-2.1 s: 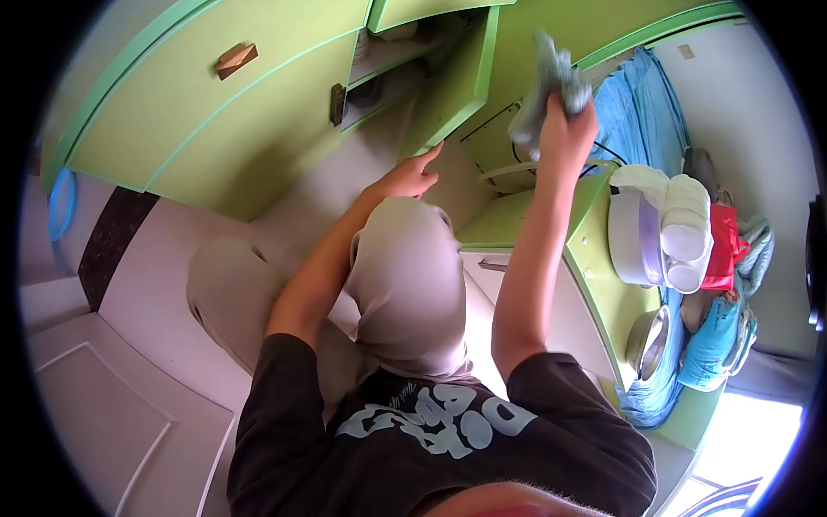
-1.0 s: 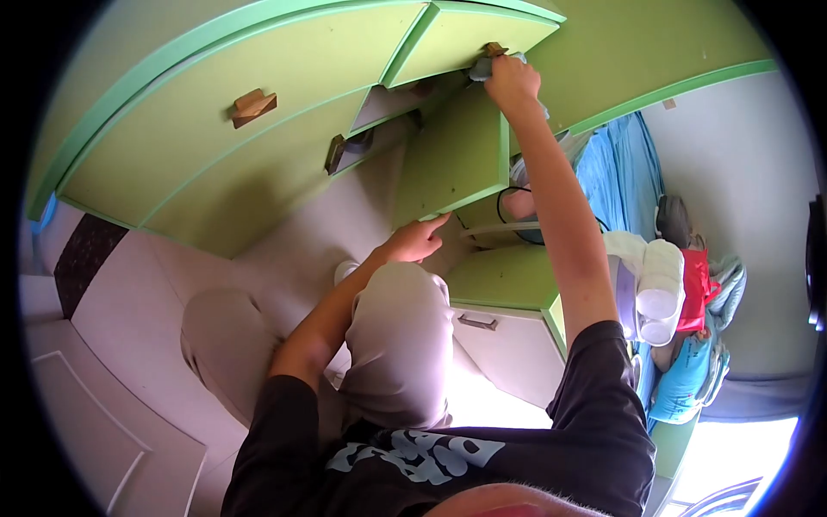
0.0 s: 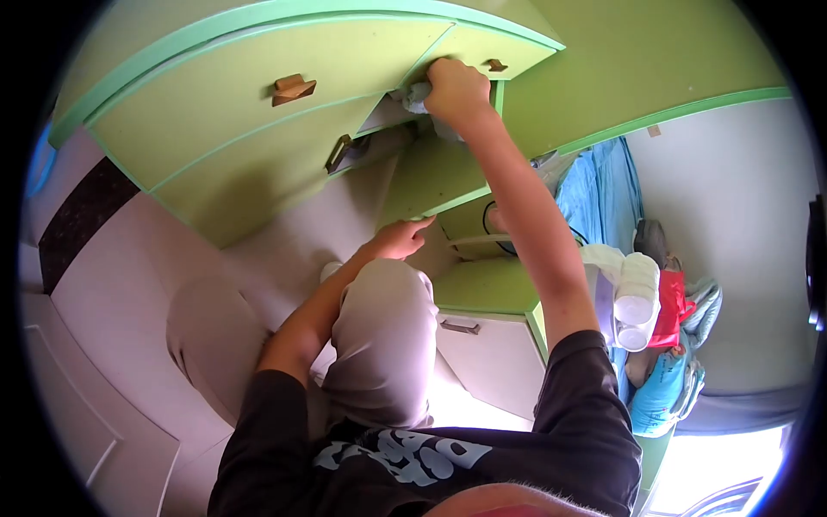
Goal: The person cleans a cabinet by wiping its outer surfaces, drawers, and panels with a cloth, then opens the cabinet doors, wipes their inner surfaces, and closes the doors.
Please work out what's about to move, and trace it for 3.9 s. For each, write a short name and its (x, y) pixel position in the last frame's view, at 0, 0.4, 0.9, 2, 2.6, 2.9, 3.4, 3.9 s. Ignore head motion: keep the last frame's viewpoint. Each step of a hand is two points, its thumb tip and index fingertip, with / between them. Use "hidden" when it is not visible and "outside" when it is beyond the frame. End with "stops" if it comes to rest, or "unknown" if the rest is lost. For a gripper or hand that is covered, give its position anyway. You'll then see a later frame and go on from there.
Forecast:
grey-green cloth: (426, 103) (467, 126) (492, 100) (468, 197) (461, 190) (464, 191) (478, 200) (479, 200)
green cabinet door: (439, 171) (435, 187) (448, 167) (444, 154) (441, 168) (441, 169) (446, 184) (454, 177)
left hand: (418, 240)/(433, 215) (421, 241)/(436, 217) (421, 240)/(436, 217) (421, 238)/(432, 212) (292, 118)/(338, 142) (275, 112)/(319, 143) (278, 109)/(313, 139) (276, 108)/(307, 136)
right hand: (436, 94)/(435, 85) (489, 101)/(487, 100) (506, 113)/(505, 95) (492, 236)/(479, 195) (486, 223)/(473, 187) (488, 226)/(475, 191) (505, 232)/(490, 198) (502, 230)/(492, 199)

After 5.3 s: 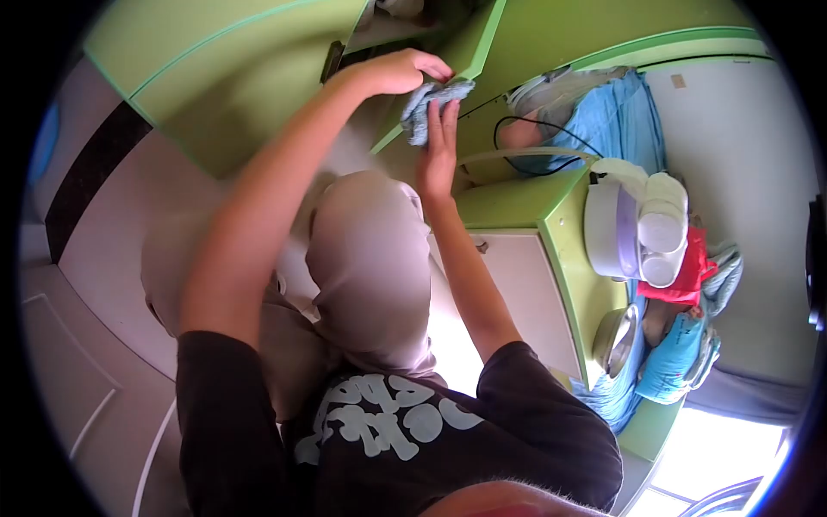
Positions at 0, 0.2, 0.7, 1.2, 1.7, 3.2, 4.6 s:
grey-green cloth: (428, 106) (410, 121) (359, 150) (375, 151) (424, 76) (454, 46) (375, 109)
green cabinet door: (455, 44) (449, 55) (407, 84) (389, 92) (416, 50) (428, 28) (427, 31)
left hand: (409, 83)/(450, 76) (406, 86)/(447, 76) (450, 64)/(426, 59) (431, 45)/(407, 43) (420, 42)/(397, 38) (402, 22)/(380, 22) (403, 23)/(379, 23)
right hand: (435, 139)/(436, 102) (410, 152)/(407, 118) (363, 164)/(357, 146) (389, 142)/(388, 142) (430, 80)/(431, 78) (442, 47)/(447, 44) (394, 111)/(382, 105)

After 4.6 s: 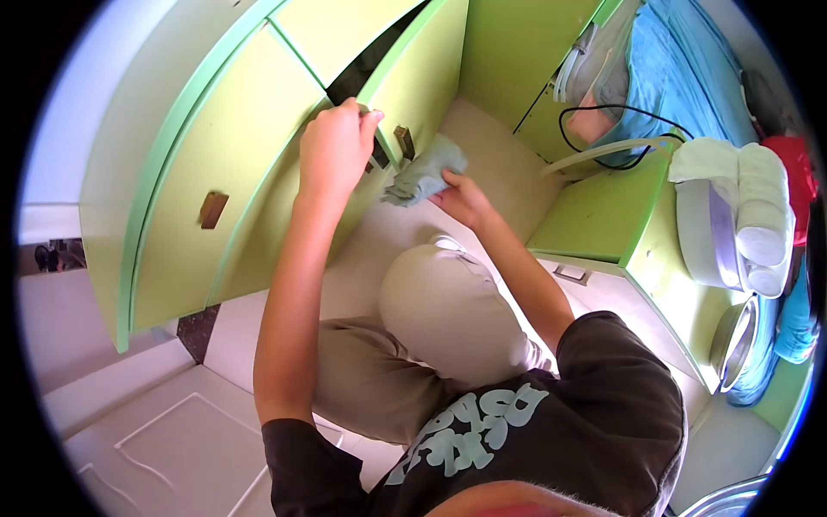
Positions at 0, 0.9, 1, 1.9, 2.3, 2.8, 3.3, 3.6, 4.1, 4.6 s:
grey-green cloth: (425, 173) (582, 173) (599, 178) (469, 32) (473, 66) (454, 91) (532, 137) (551, 116) (579, 54) (587, 66)
green cabinet door: (421, 75) (504, 87) (506, 84) (520, 83) stops
left hand: (378, 112)/(357, 124) (526, 167)/(550, 130) (522, 168)/(553, 133) (312, 340)/(314, 312) (311, 319)/(316, 298) (304, 312)/(314, 304) (295, 335)/(307, 319) (273, 350)/(289, 331) (285, 359)/(299, 338) (280, 353)/(294, 333)
right hand: (443, 168)/(431, 164) (592, 186)/(601, 162) (604, 195)/(620, 172) (464, 48)/(453, 34) (463, 82)/(458, 67) (444, 99)/(444, 85) (529, 149)/(526, 137) (549, 137)/(551, 132) (577, 74)/(577, 70) (588, 87)/(582, 84)

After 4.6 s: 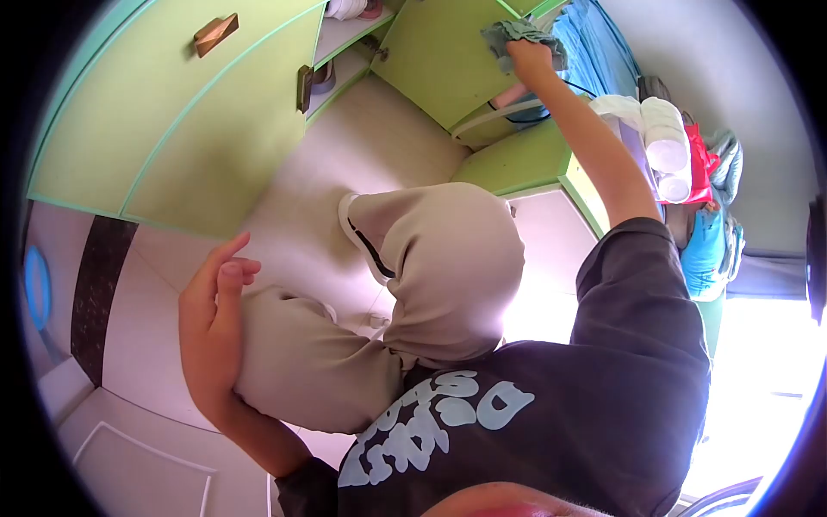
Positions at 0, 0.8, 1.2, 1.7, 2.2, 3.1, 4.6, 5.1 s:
grey-green cloth: (522, 41) (498, 68) (473, 83) (445, 102) (423, 101) (460, 1) (459, 13) (463, 82)
left hand: (233, 259)/(246, 241) (217, 265)/(234, 250) (232, 250)/(245, 237) (231, 248)/(244, 248) (239, 237)/(238, 249) (244, 233)/(240, 218) (251, 224)/(264, 213) (277, 203)/(283, 205)
right hand: (520, 57)/(514, 54) (486, 85)/(489, 64) (467, 96)/(464, 78) (436, 108)/(440, 96) (420, 109)/(421, 98) (434, 3)/outside (451, 25)/(446, 12) (457, 100)/(458, 89)

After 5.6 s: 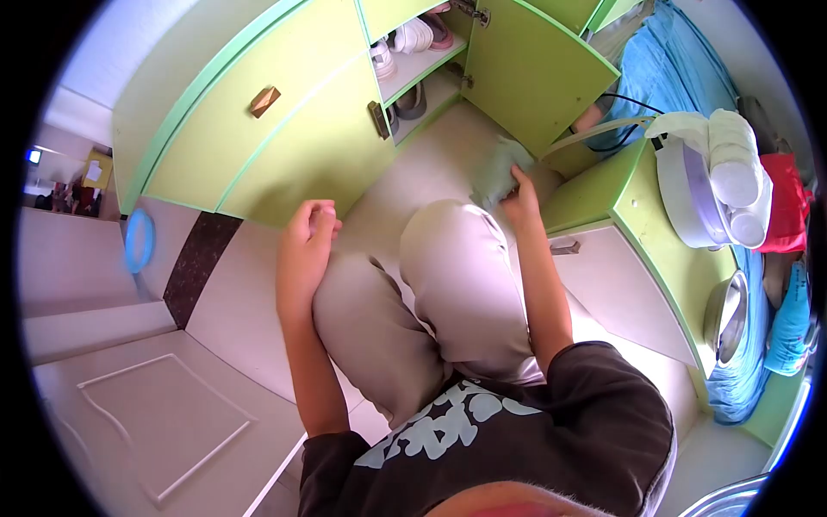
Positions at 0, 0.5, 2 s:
grey-green cloth: (498, 172) (507, 208) (537, 212)
left hand: (332, 209)/(334, 207) (365, 198)/(367, 188) (379, 89)/(382, 62)
right hand: (514, 167)/(511, 164) (521, 205)/(521, 198) (544, 222)/(541, 208)

